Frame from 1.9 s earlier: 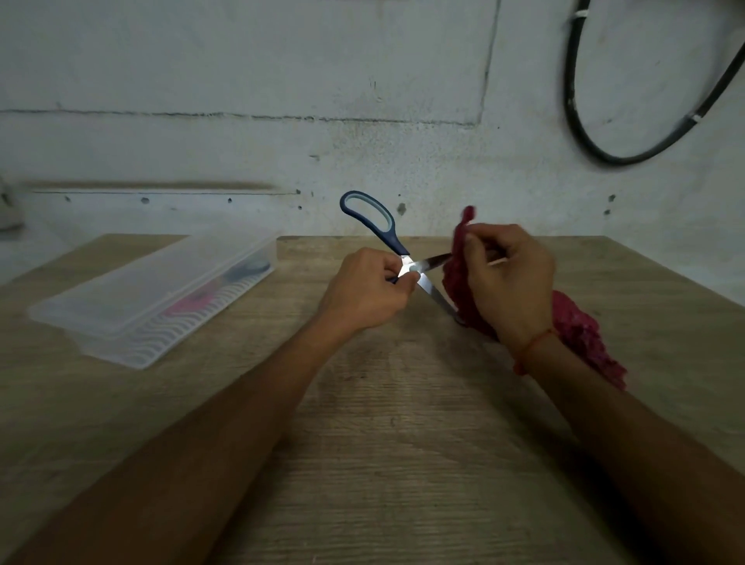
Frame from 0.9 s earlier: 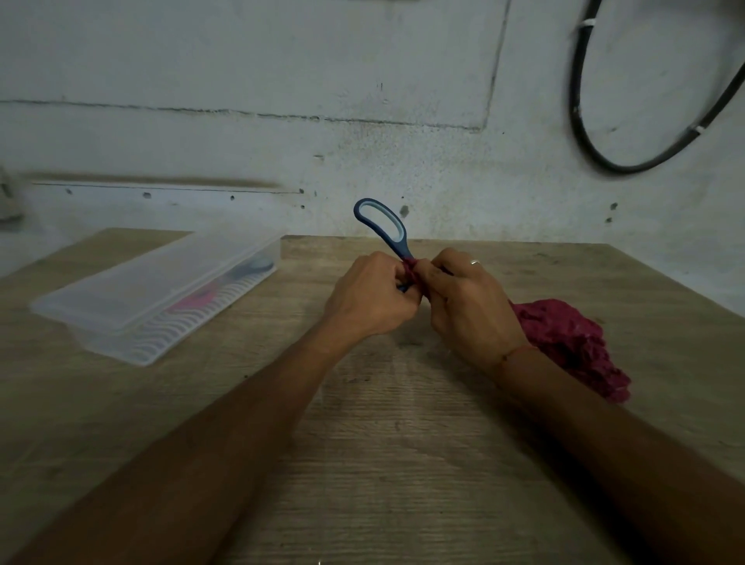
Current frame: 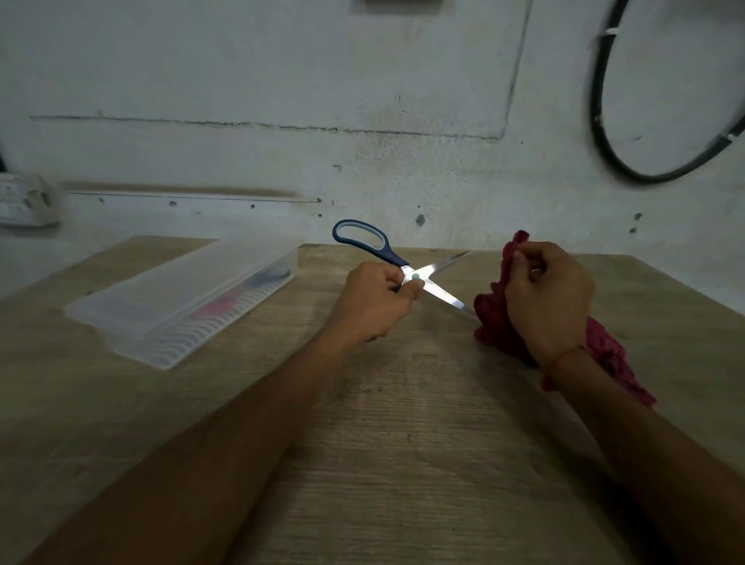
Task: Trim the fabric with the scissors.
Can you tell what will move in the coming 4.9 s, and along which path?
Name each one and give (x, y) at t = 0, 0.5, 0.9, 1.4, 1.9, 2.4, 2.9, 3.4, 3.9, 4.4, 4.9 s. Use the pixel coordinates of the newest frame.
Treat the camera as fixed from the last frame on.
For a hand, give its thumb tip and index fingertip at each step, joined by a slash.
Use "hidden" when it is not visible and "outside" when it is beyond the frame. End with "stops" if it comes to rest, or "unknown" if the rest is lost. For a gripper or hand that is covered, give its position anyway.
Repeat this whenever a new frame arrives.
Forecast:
blue-handled scissors: (413, 275) (417, 261) (418, 262) (415, 274) (412, 278) (433, 300) (423, 259) (414, 245) (425, 249) (420, 245) (402, 240)
maroon fabric: (582, 338) (582, 349) (582, 349) (582, 348) (579, 350) (583, 346) (535, 333) (586, 345) (586, 355) stops
left hand: (419, 277)/(416, 296) (432, 287)/(436, 294) (431, 290)/(431, 299) (428, 305)/(422, 316) (425, 305)/(416, 320) (444, 306)/(431, 327) (430, 262)/(426, 280) (414, 256)/(423, 267) (412, 268)/(435, 272) (425, 245)/(432, 272) (404, 233)/(420, 255)
right hand: (523, 251)/(515, 246) (443, 281)/(434, 268) (440, 283)/(428, 267) (442, 299)/(428, 279) (443, 303)/(427, 279) (475, 271)/(460, 269) (552, 258)/(543, 258) (516, 248)/(509, 233) (452, 289)/(450, 233) (449, 303)/(435, 245) (466, 294)/(466, 233)

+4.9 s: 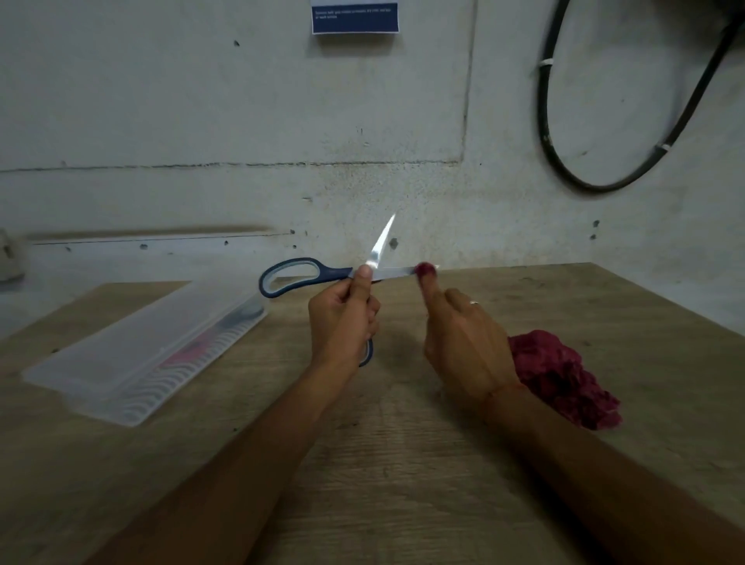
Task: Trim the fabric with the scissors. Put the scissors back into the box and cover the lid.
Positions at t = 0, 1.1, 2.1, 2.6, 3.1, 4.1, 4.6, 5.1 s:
blue-handled scissors: (365, 273) (405, 267) (428, 311) (396, 307) (293, 280) (153, 340) (109, 433) (112, 436)
clear plastic box: (173, 361) (173, 361) (173, 361) (202, 374) (187, 397) (175, 396) stops
translucent plastic lid: (155, 328) (155, 328) (167, 322) (196, 346) (177, 368) (89, 331) (77, 326) (174, 365)
left hand: (367, 267)/(384, 286) (391, 293)/(371, 240) (254, 312)/(207, 264) (263, 347)/(219, 305) (249, 380)/(217, 319) (152, 300)/(180, 316) (131, 271)/(149, 303) (239, 367)/(195, 323)
right hand: (433, 318)/(426, 261) (428, 289)/(411, 298) (407, 319)/(412, 342) (376, 310)/(385, 342) (287, 288)/(293, 297) (194, 316)/(215, 325) (143, 362)/(163, 356) (314, 308)/(313, 296)

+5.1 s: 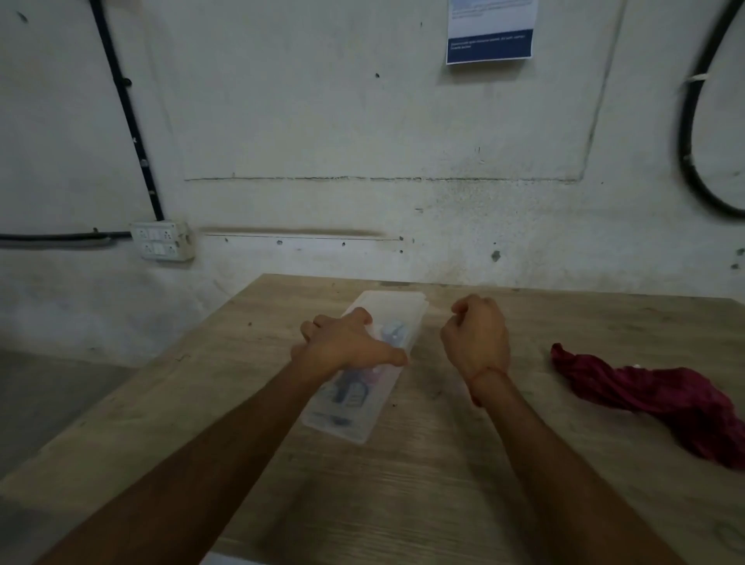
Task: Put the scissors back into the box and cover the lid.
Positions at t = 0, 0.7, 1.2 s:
clear plastic box: (363, 375) (370, 376) (325, 344)
translucent plastic lid: (361, 352) (357, 349) (317, 325)
left hand: (409, 361)/(364, 321) (408, 361)/(374, 319) (360, 323)/(328, 296)
right hand: (457, 321)/(455, 310) (424, 304)/(425, 305) (459, 330)/(464, 338)

